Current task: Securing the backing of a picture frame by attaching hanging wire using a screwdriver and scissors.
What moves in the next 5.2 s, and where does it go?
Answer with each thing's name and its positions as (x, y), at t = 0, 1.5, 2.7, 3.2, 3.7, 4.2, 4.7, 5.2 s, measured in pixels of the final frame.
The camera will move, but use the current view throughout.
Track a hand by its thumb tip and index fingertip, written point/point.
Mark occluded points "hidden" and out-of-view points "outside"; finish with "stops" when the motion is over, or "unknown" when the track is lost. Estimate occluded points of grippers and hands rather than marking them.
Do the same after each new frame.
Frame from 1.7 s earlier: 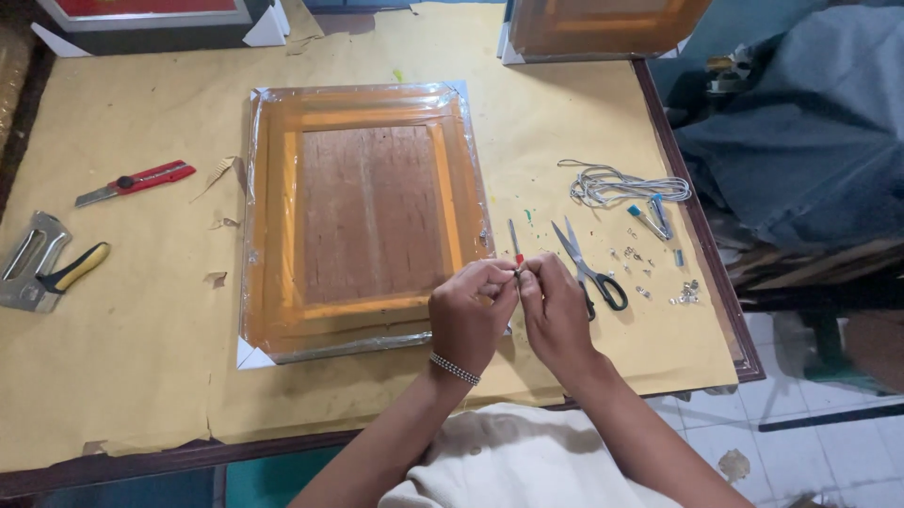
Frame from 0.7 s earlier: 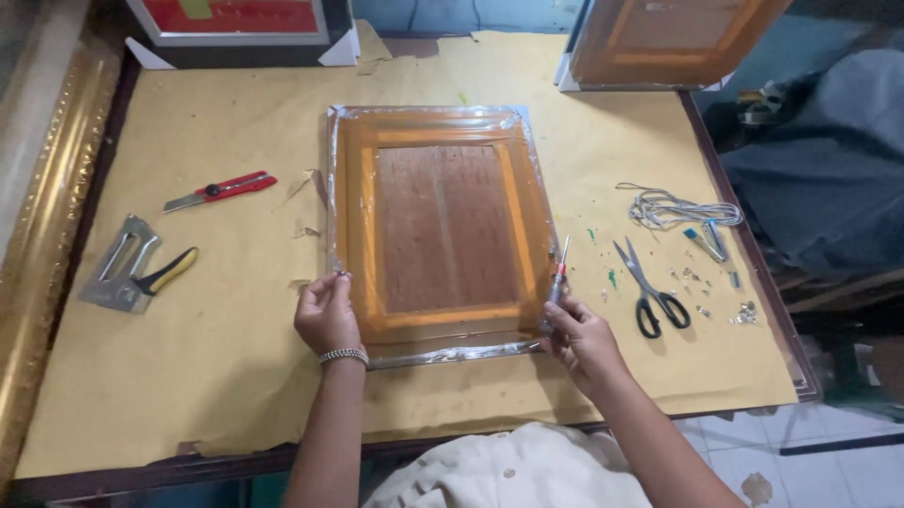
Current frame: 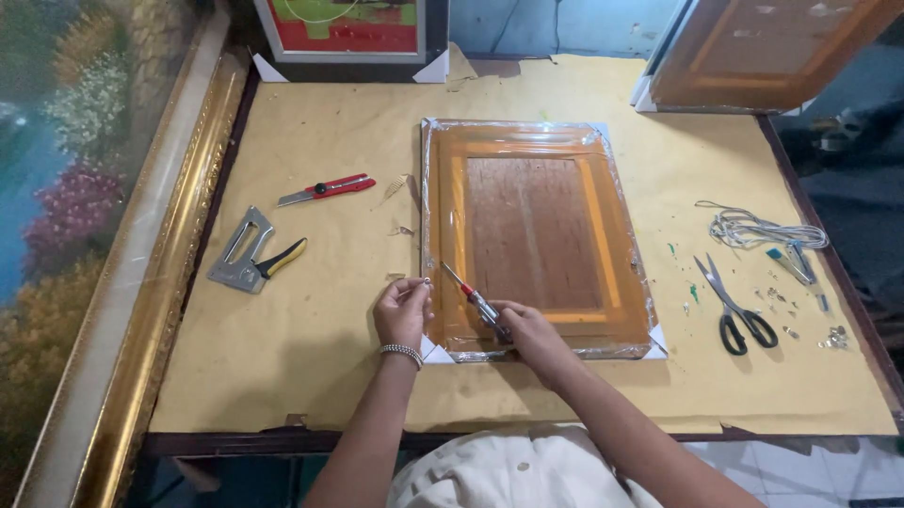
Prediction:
screwdriver with red collar: (473, 296) (454, 231) (434, 232) stops
small metal hanger with screw: (424, 282) (428, 253) (429, 259) stops
left hand: (429, 290)/(424, 282) (424, 257)/(426, 248) (425, 259)/(428, 253) (424, 265)/(423, 255) stops
right hand: (494, 320)/(479, 304) (482, 225)/(470, 221) (432, 214)/(442, 222) (463, 219)/(440, 210) (435, 200)/(450, 214) (462, 215)/(439, 226) (435, 200)/(452, 213) (442, 212)/(442, 221)

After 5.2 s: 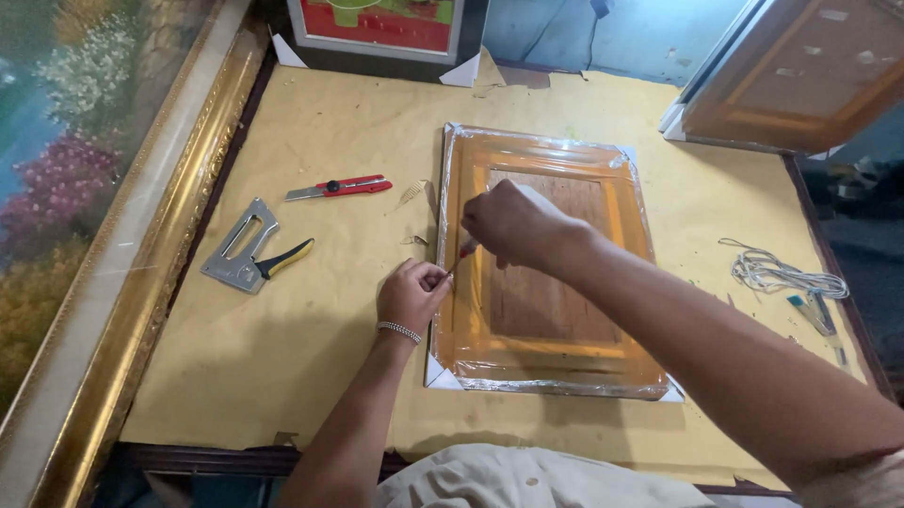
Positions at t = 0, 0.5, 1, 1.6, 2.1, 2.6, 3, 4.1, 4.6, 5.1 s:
right hand: (477, 231)/(474, 240) (505, 237)/(469, 237) (480, 222)/(496, 238) (478, 238)/(488, 237) (472, 213)/(498, 226) (477, 241)/(478, 246) (480, 226)/(487, 229) (479, 222)/(499, 227) (486, 237)/(469, 239) (516, 223)/(485, 232)

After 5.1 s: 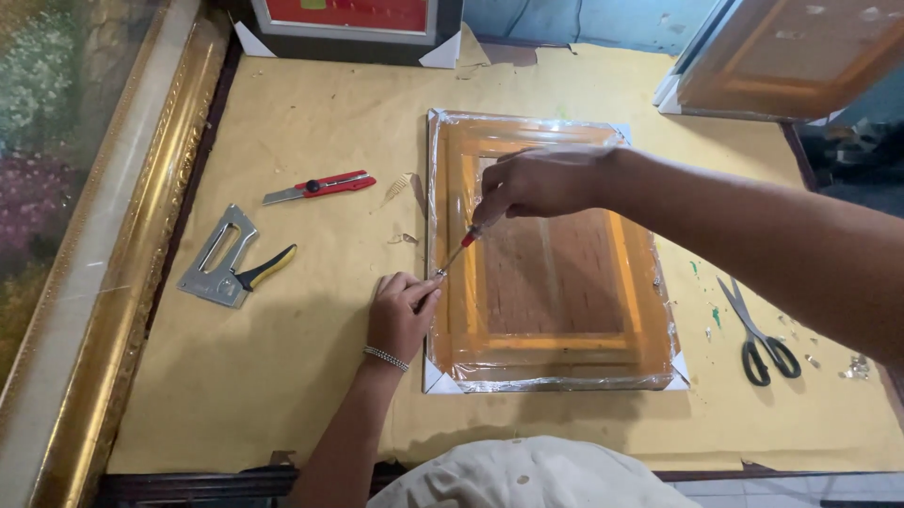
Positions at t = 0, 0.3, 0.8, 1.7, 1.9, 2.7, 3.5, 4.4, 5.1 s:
screwdriver with red collar: (472, 236) (467, 242) (472, 235) (463, 243) (464, 237) (454, 225) (449, 239) (461, 239) (466, 234)
right hand: (506, 214)/(473, 226) (497, 218)/(469, 236) (476, 209)/(482, 213) (465, 235)/(460, 242) (458, 211)/(469, 225) (454, 192)/(448, 198) (473, 201)/(455, 235) (488, 217)/(469, 220) (463, 213)/(487, 207)

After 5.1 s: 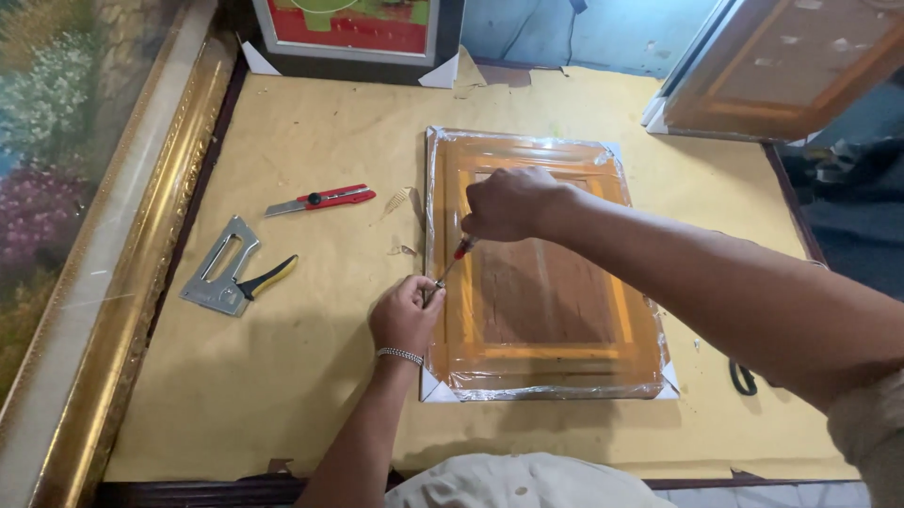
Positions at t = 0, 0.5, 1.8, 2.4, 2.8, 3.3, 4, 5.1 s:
right hand: (462, 225)/(484, 219) (459, 239)/(453, 247) (474, 226)/(450, 219) (450, 213)/(469, 223) (476, 225)/(460, 232) (448, 212)/(458, 222) (451, 226)/(451, 227) (444, 220)/(456, 226)

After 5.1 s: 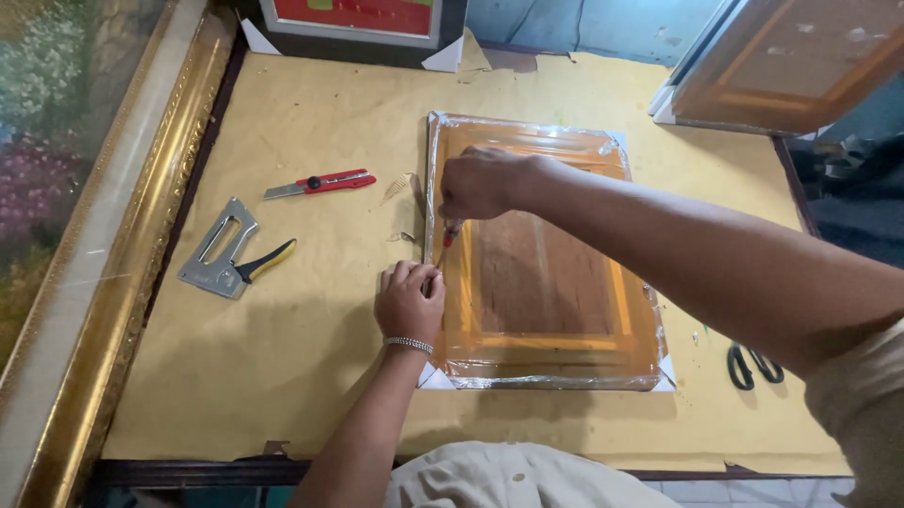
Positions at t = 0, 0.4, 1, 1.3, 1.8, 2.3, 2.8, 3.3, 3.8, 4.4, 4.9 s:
right hand: (443, 209)/(455, 215) (478, 219)/(464, 208) (443, 219)/(456, 223) (484, 225)/(470, 218) (451, 224)/(455, 226) (475, 222)/(462, 233) (447, 230)/(456, 234) (480, 223)/(466, 227) (457, 226)/(468, 228) (475, 236)/(464, 244) (451, 234)/(450, 237)

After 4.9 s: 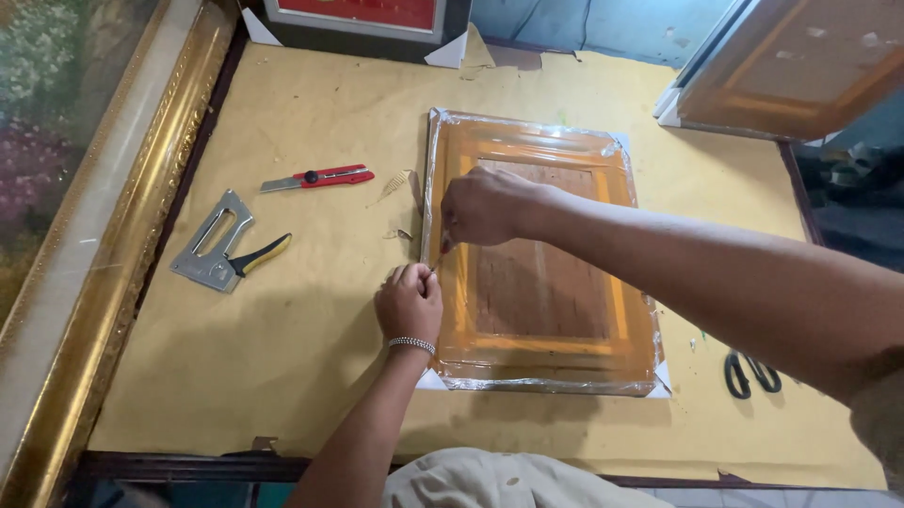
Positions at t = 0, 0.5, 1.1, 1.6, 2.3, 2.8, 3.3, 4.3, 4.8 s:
screwdriver with red collar: (446, 244) (453, 250) (453, 243) (459, 246) (447, 241) (458, 250) (444, 249) (559, 337) (621, 337)
right hand: (448, 235)/(446, 238) (476, 226)/(453, 231) (456, 238)/(449, 246) (466, 233)/(470, 219) (439, 232)/(442, 232) (484, 240)/(468, 231) (439, 241)/(436, 242) (578, 358)/(556, 362) (627, 358)/(613, 359)

